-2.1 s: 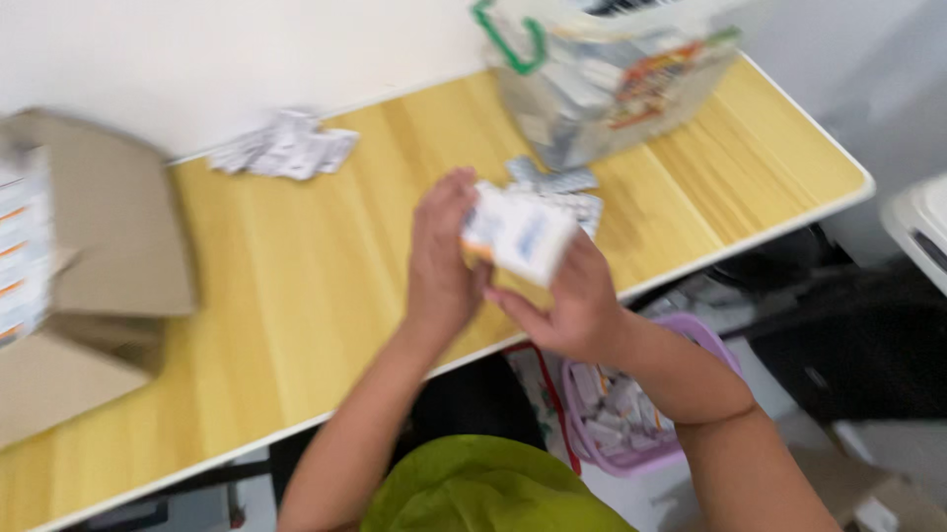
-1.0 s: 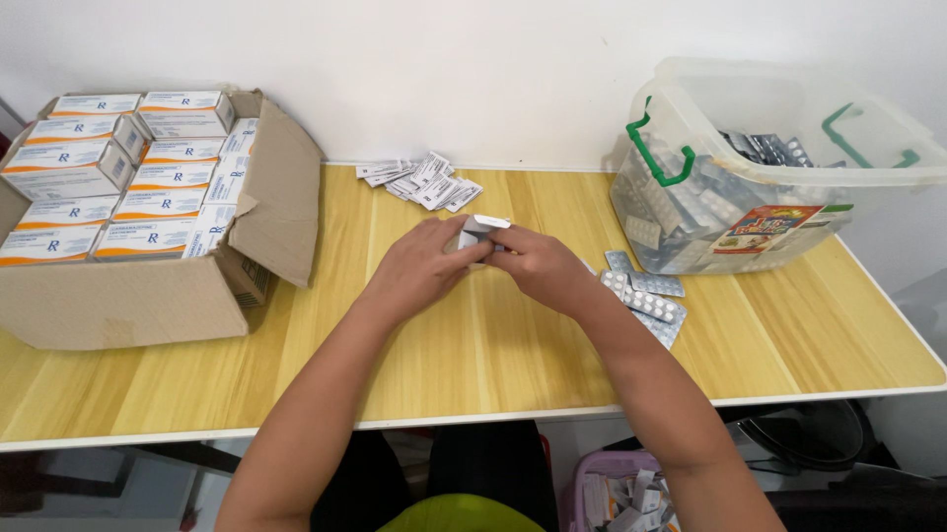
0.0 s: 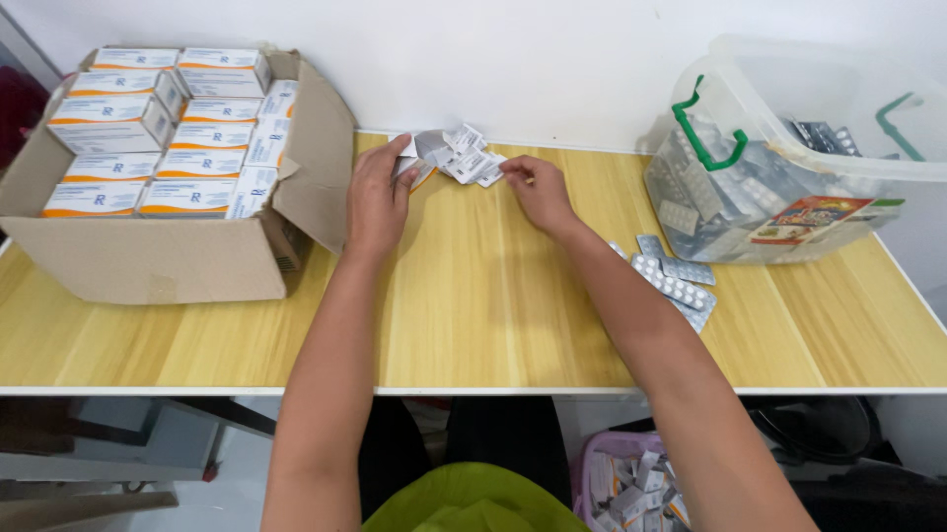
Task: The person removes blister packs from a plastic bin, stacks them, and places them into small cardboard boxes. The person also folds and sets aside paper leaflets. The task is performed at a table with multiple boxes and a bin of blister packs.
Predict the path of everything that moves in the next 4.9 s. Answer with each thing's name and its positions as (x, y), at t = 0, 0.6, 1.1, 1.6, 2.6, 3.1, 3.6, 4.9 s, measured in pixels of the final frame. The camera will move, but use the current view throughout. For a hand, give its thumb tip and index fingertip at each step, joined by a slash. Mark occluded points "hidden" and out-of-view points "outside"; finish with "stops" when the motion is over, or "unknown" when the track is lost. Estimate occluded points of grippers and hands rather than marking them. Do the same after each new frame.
small white and orange medicine box: (414, 158) (420, 158) (452, 178) (463, 192) (493, 207) (509, 216) (483, 212) (458, 213)
folded paper leaflet: (487, 171) (469, 175) (493, 199) (502, 190) (505, 189) hidden hidden hidden
left hand: (412, 172)/(404, 140) (421, 177)/(412, 139) (433, 198)/(439, 173) (454, 212)/(472, 170) (482, 226)/(502, 187) (493, 239)/(516, 201) (466, 229)/(489, 171) (810, 160)/(815, 159)
right hand: (506, 176)/(501, 168) (470, 174)/(482, 150) (506, 179)/(513, 177) (518, 181)/(525, 174) (500, 206)/(517, 196) (511, 210)/(528, 189) (522, 190)/(545, 153) (810, 178)/(826, 144)

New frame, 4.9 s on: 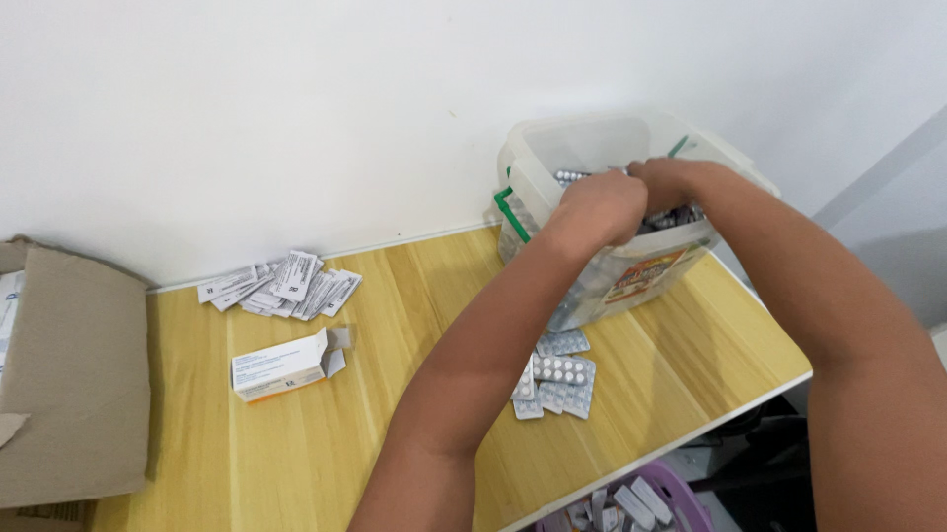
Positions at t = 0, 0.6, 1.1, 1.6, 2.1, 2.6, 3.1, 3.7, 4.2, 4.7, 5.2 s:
bunch of silver blister packs: hidden (675, 159) (688, 101) (479, 333) (498, 344) (502, 341) (472, 350) (384, 324) (357, 323) (376, 331) (372, 336)
left hand: (616, 214)/(621, 210) (620, 205)/(632, 189) (625, 128)/(578, 72) (445, 305)/(439, 284) (484, 328)/(465, 303) (489, 329)/(468, 305) (390, 302)/(408, 287) (394, 314)/(406, 311) (358, 314)/(375, 302) (392, 318)/(397, 309) (376, 316)/(389, 311)
right hand: (628, 216)/(632, 180) (684, 170)/(696, 132) (702, 105)/(705, 72) (491, 337)/(483, 311) (503, 315)/(501, 303) (520, 322)/(524, 318) (447, 329)/(449, 314) (403, 346)/(419, 330) (469, 361)/(473, 330) (410, 375)/(407, 346) (466, 350)/(466, 323)

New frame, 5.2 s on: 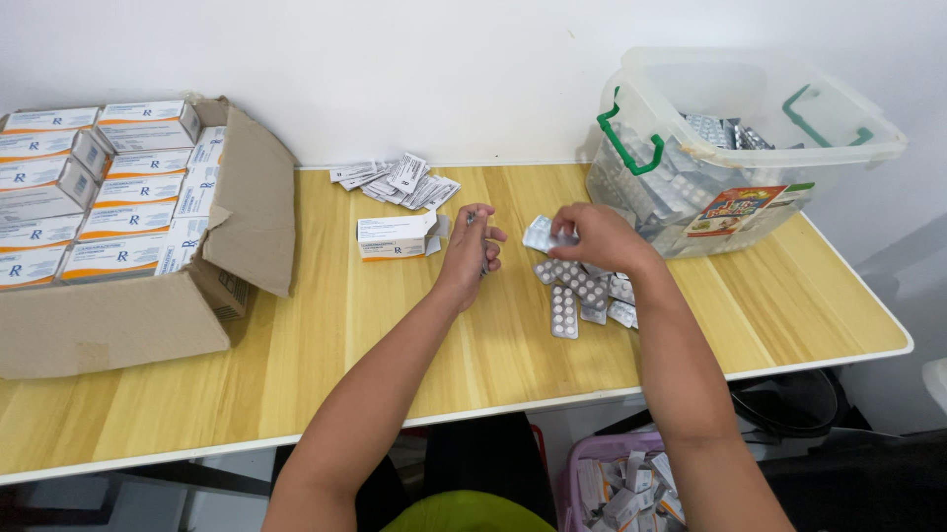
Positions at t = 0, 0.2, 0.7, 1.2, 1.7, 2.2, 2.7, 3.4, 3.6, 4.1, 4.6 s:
bunch of silver blister packs: (475, 228) (486, 226) (466, 223) (469, 225) (465, 224) (463, 223) (491, 233) (478, 235) (469, 230) (478, 234) (499, 245)
left hand: (482, 210)/(491, 211) (505, 218)/(499, 216) (484, 218)/(480, 209) (483, 208)/(482, 200) (486, 208)/(480, 207) (479, 210)/(477, 201) (520, 231)/(507, 214) (493, 228)/(486, 206) (490, 222)/(475, 202) stops
right hand: (552, 259)/(556, 236) (515, 250)/(520, 231) (559, 253)/(570, 236) (522, 238)/(530, 224) (509, 225)/(514, 225) (561, 281)/(558, 245) (524, 236)/(528, 218) (554, 268)/(552, 247) (524, 233)/(534, 221) (494, 286)/(499, 204) (489, 287)/(486, 200)

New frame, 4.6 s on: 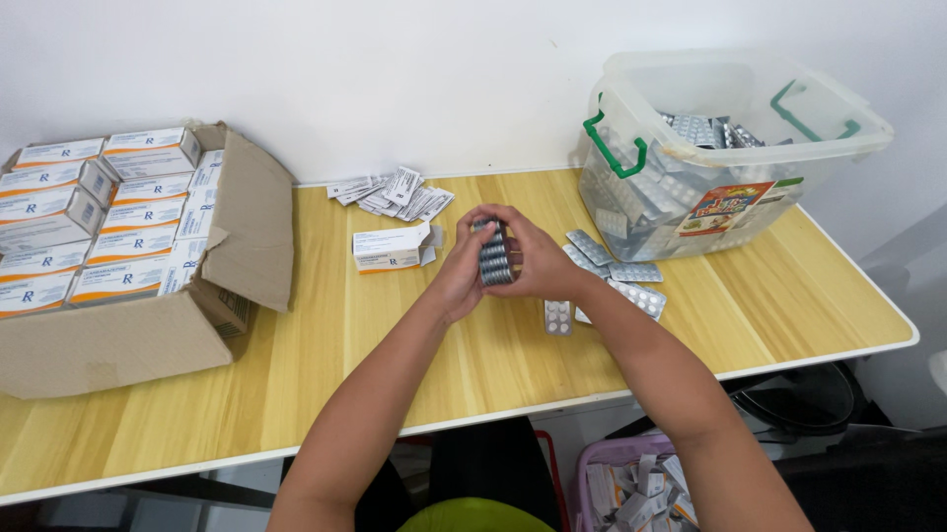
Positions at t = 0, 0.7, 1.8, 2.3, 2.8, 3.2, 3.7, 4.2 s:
bunch of silver blister packs: (494, 253) (473, 245) (470, 240) (475, 243) (479, 247) (491, 259) (491, 261) (480, 247)
left hand: (491, 226)/(487, 212) (493, 233)/(482, 231) (488, 230)/(478, 222) (495, 234)/(482, 223) (496, 235)/(486, 226) (508, 251)/(512, 247) (507, 248)/(510, 246) (496, 233)/(482, 217)
right hand: (486, 294)/(481, 209) (560, 315)/(552, 274) (550, 240)/(547, 222) (582, 234)/(583, 231) (499, 247)/(494, 231) (486, 306)/(470, 220) (487, 304)/(476, 214) (504, 247)/(501, 236)

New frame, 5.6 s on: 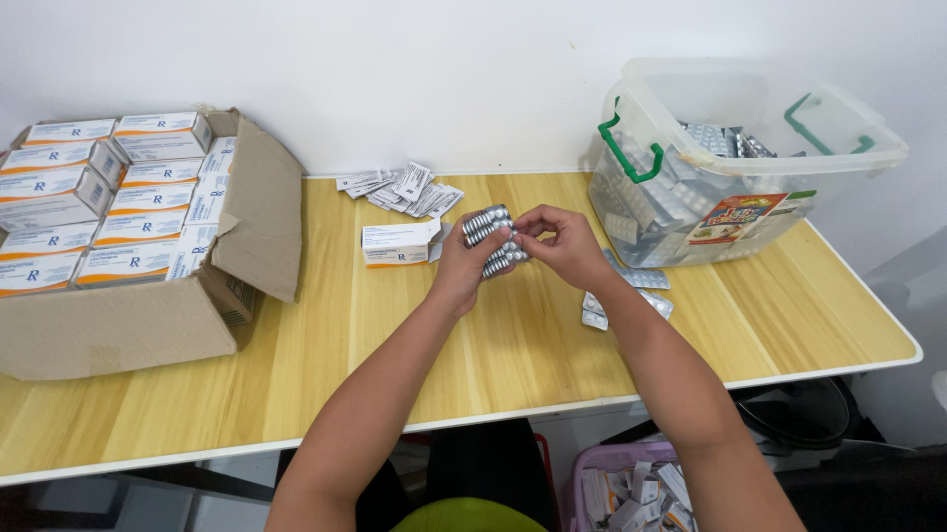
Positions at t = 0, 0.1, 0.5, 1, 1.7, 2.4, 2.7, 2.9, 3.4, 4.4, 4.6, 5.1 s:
right hand: (517, 239)/(516, 229) (519, 238)/(517, 227) (517, 237)/(516, 229) (513, 242)/(511, 232) (518, 236)/(519, 228) (504, 252)/(511, 234) (507, 251)/(511, 233) (512, 247)/(517, 230) (498, 264)/(513, 227) (491, 273)/(507, 230) (488, 273)/(505, 229) (477, 265)/(493, 216)

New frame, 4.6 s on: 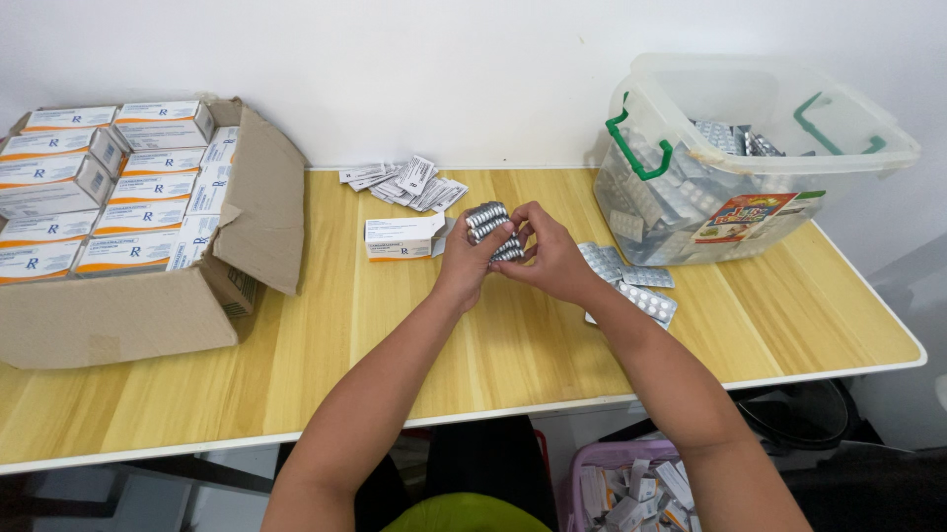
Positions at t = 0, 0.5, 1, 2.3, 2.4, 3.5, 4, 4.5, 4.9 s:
small white and orange medicine box: (401, 238) (401, 238) (418, 234) (456, 220) (454, 218) (487, 236) (497, 231) stops
bunch of silver blister packs: (494, 235) (484, 233) (527, 205) (492, 229) (491, 227) (516, 231) (502, 208) (485, 211) (493, 216)
left hand: (508, 224)/(496, 213) (496, 217)/(486, 213) (444, 252)/(415, 209) (454, 211)/(461, 198) (464, 216)/(461, 198) (515, 254)/(508, 216) (510, 236)/(488, 199) (497, 236)/(476, 210) (502, 241)/(470, 204)
right hand: (492, 269)/(510, 224) (481, 259)/(498, 210) (527, 212)/(530, 194) (507, 230)/(490, 230) (507, 230)/(491, 230) (521, 208)/(522, 203) (514, 234)/(500, 214) (538, 211)/(538, 172) (524, 211)/(522, 203)

